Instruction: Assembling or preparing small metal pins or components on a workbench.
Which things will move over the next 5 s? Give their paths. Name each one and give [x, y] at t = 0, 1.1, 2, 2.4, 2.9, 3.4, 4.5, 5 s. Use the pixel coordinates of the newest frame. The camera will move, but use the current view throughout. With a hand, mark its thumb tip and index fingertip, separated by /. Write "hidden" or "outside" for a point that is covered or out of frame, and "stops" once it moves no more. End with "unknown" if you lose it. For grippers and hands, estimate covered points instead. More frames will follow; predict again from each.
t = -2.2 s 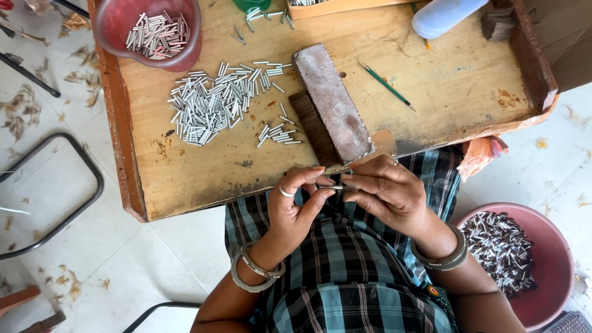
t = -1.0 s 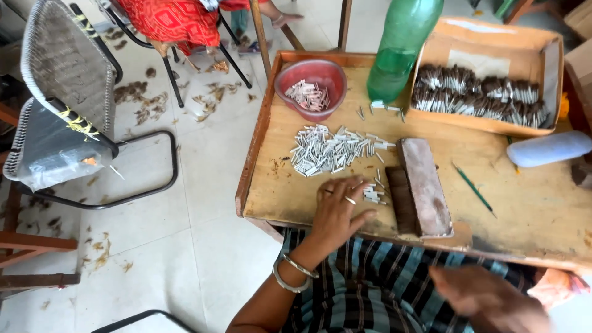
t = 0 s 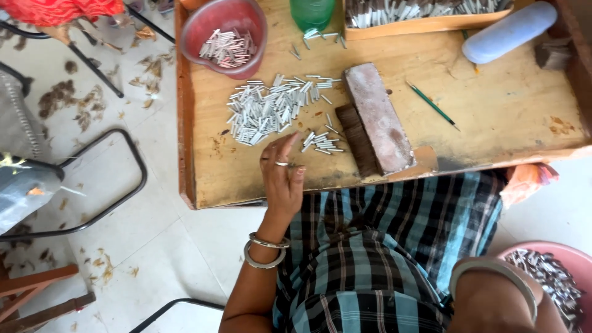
tuft of brown bristles: hidden hidden [368, 187] [360, 175] [348, 183] [360, 174] [362, 190] [366, 195]
left hand: [299, 166]/[295, 134] [333, 169]/[315, 131] [365, 195]/[372, 170] [346, 176]/[351, 173] [337, 174]/[336, 163] [299, 150]/[298, 150] [351, 192]/[345, 177] [353, 197]/[345, 171]
right hand: outside [351, 161]/[347, 143] [375, 192]/[368, 183] [361, 206]/[360, 167] [353, 183]/[357, 178] [358, 180]/[362, 175] [365, 198]/[361, 186] [368, 201]/[367, 187]

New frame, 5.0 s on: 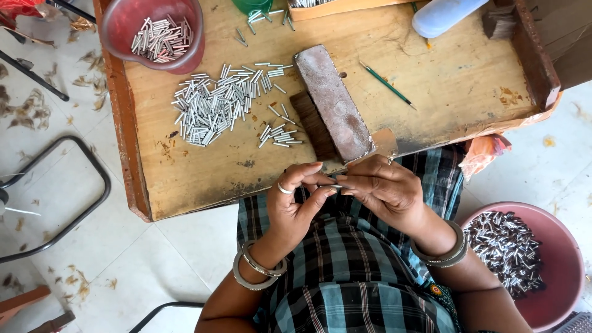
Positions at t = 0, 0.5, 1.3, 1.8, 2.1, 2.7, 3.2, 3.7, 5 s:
small silver metal tube: hidden hidden hidden hidden hidden hidden hidden [328, 181] [337, 193]
tuft of brown bristles: hidden hidden hidden [337, 167] [340, 185] [329, 175] [334, 167] [341, 180] [357, 194]
left hand: [330, 189]/[319, 164] [329, 185]/[319, 155] [322, 162]/[318, 124] [330, 164]/[320, 121] [337, 190]/[340, 173] [319, 177]/[326, 175] [244, 146]/[237, 143] [331, 185]/[333, 176] [338, 195]/[331, 176]
right hand: [345, 192]/[343, 179] [344, 188]/[345, 178] [331, 161]/[324, 135] [348, 163]/[352, 157] [348, 191]/[343, 182] [329, 180]/[333, 176] [332, 169]/[335, 165] [348, 182]/[347, 180] [351, 209]/[355, 183]

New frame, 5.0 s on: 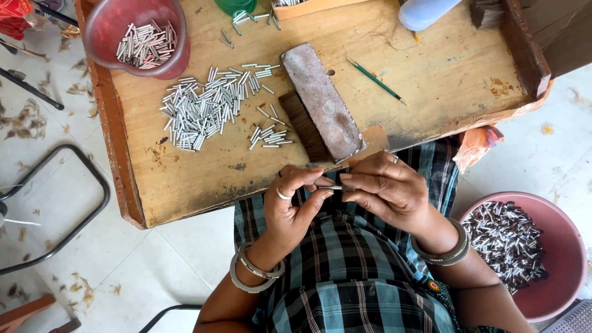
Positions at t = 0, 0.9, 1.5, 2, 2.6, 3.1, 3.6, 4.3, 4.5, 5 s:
tuft of brown bristles: hidden hidden hidden hidden [334, 190] [321, 177] [323, 177] [336, 181] [337, 183] [344, 189]
left hand: [330, 190]/[321, 172] [298, 157]/[286, 135] [303, 163]/[285, 129] [318, 162]/[307, 116] [334, 193]/[336, 182] [308, 176]/[317, 179] [202, 147]/[195, 144] [327, 187]/[330, 176] [327, 185]/[328, 174] [330, 192]/[322, 177]
right hand: [343, 203]/[345, 177] [328, 167]/[330, 151] [322, 147]/[317, 128] [325, 162]/[319, 147] [338, 194]/[336, 189] [319, 184]/[319, 176] [322, 176]/[323, 171] [345, 183]/[346, 180] [342, 187]/[343, 181] [345, 200]/[344, 184]

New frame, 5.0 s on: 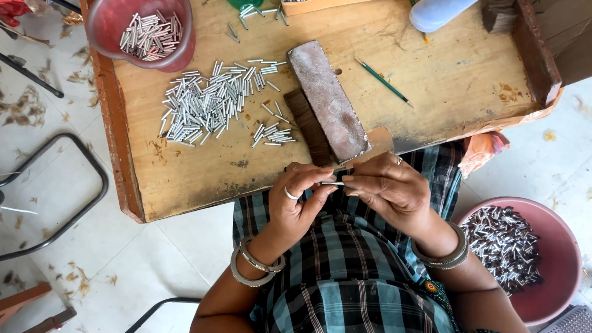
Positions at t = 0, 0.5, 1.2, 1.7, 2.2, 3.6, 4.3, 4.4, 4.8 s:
tuft of brown bristles: hidden hidden hidden hidden [322, 166] [330, 177] [334, 172] stops
left hand: [334, 188]/[327, 172] [338, 191]/[329, 171] [298, 163]/[288, 124] [309, 162]/[288, 123] [319, 160]/[307, 113] [220, 144]/[213, 137] [212, 138]/[209, 135] [218, 136]/[214, 133] [313, 179]/[318, 173]
right hand: [348, 196]/[348, 180] [351, 199]/[351, 183] [327, 163]/[326, 153] [323, 151]/[319, 131] [325, 158]/[324, 145] [330, 174]/[333, 170] [337, 175]/[339, 171] stops

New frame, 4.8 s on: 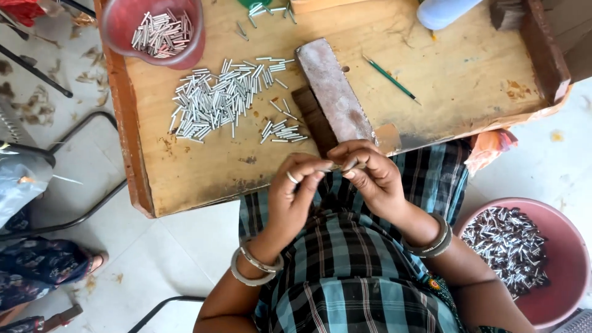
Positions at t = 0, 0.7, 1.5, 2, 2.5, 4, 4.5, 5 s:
small silver metal tube: [326, 169] [338, 180] [343, 185] [341, 173] hidden hidden hidden hidden
tuft of brown bristles: [342, 167] [349, 183] [360, 186] [351, 174] hidden hidden hidden hidden
left hand: [321, 173]/[326, 166] [337, 182]/[337, 172] [341, 189]/[330, 163] [334, 178]/[326, 156] [295, 163]/[292, 125] [328, 167]/[332, 167] [247, 135]/[229, 129] [323, 173]/[327, 165]
right hand: [346, 171]/[345, 168] [355, 185]/[353, 176] [357, 195]/[357, 179] [348, 180]/[348, 169] [333, 157]/[332, 147] [333, 189]/[335, 164] [338, 170]/[339, 167] [343, 170]/[342, 167]

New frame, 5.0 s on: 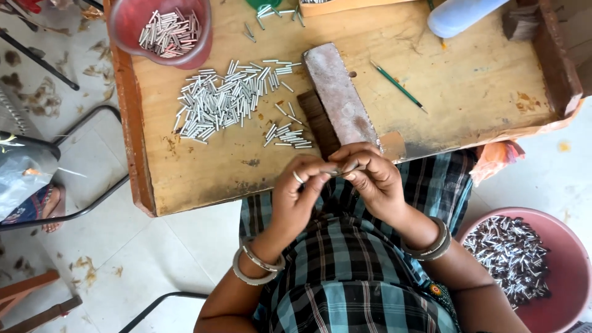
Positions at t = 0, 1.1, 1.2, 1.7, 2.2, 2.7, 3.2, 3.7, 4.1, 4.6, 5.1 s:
small silver metal tube: [329, 173] [343, 185] [343, 186] [349, 188] [353, 187] hidden hidden hidden hidden hidden hidden
tuft of brown bristles: [345, 169] [358, 187] [360, 188] [362, 190] [363, 188] hidden hidden hidden hidden hidden hidden
tuft of brown bristles: hidden hidden hidden hidden hidden hidden hidden [334, 167] [347, 187] [329, 181] [340, 178]
left hand: [327, 175]/[331, 168] [344, 189]/[338, 168] [342, 188]/[336, 168] [345, 192]/[337, 169] [348, 191]/[340, 167] [305, 162]/[303, 123] [321, 164]/[313, 127] [328, 160]/[317, 115] [343, 193]/[345, 180] [324, 182]/[332, 184] [205, 156]/[199, 151]
right hand: [346, 173]/[345, 170] [356, 196]/[355, 183] [358, 201]/[360, 179] [357, 198]/[358, 186] [358, 196]/[361, 184] [338, 158]/[340, 147] [336, 151]/[332, 130] [341, 157]/[345, 151] [348, 196]/[345, 190] [327, 187]/[329, 183] [341, 175]/[341, 172]

